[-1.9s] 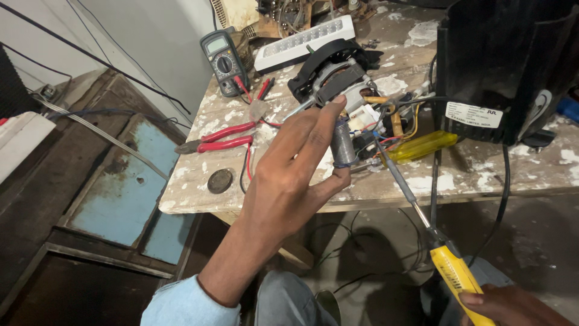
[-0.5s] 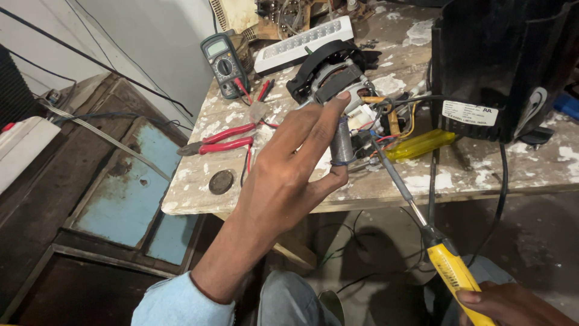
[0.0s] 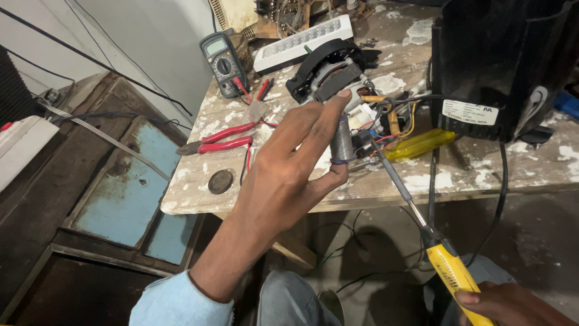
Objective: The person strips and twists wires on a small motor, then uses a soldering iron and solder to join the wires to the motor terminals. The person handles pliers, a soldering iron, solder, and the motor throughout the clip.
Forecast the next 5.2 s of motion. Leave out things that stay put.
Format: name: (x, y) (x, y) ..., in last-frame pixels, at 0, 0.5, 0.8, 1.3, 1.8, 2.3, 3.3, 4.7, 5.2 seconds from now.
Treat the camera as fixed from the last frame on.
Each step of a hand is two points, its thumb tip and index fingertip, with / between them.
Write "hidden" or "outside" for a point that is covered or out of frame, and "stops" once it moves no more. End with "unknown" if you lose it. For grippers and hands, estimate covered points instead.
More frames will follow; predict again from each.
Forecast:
yellow soldering iron: (441, 257) (441, 260) (441, 260) (440, 256) (439, 256) (439, 256) (439, 258) (455, 232) (477, 201)
tube of solder wire: (341, 139) (342, 138) (342, 138) (340, 137) (341, 136) (341, 136) (338, 134) (334, 118) (327, 109)
left hand: (341, 167)/(346, 94) (341, 167)/(349, 90) (341, 170)/(351, 91) (339, 165)/(347, 91) (339, 165)/(347, 89) (340, 165)/(348, 90) (339, 162)/(343, 87) (336, 143)/(333, 68) (329, 135)/(319, 53)
right hand: (461, 295)/(467, 313) (462, 316)/(448, 299) (462, 314)/(452, 297) (463, 288)/(478, 316) (461, 288)/(473, 315) (460, 289)/(472, 315) (460, 290)/(475, 316) (477, 306)/(466, 268) (445, 264)/(463, 242)

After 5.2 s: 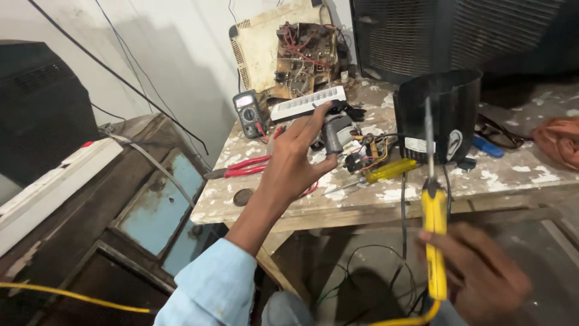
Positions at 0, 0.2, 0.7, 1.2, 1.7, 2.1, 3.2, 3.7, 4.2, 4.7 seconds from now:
yellow soldering iron: (434, 201) (438, 166) (433, 192) (425, 194) stops
left hand: (332, 156)/(328, 101) (339, 152)/(334, 91) (336, 159)/(337, 100) (336, 157)/(336, 102) (340, 159)/(344, 101) (337, 158)/(343, 102) (338, 159)/(348, 103) stops
right hand: (418, 251)/(427, 229) (443, 194)/(458, 179) (457, 218)/(457, 198) (450, 217)/(448, 198) (450, 215)/(446, 196) (448, 214)/(444, 196) (446, 216)/(442, 197) (447, 218)/(442, 200) (449, 220)/(446, 201) (450, 219)/(448, 201)

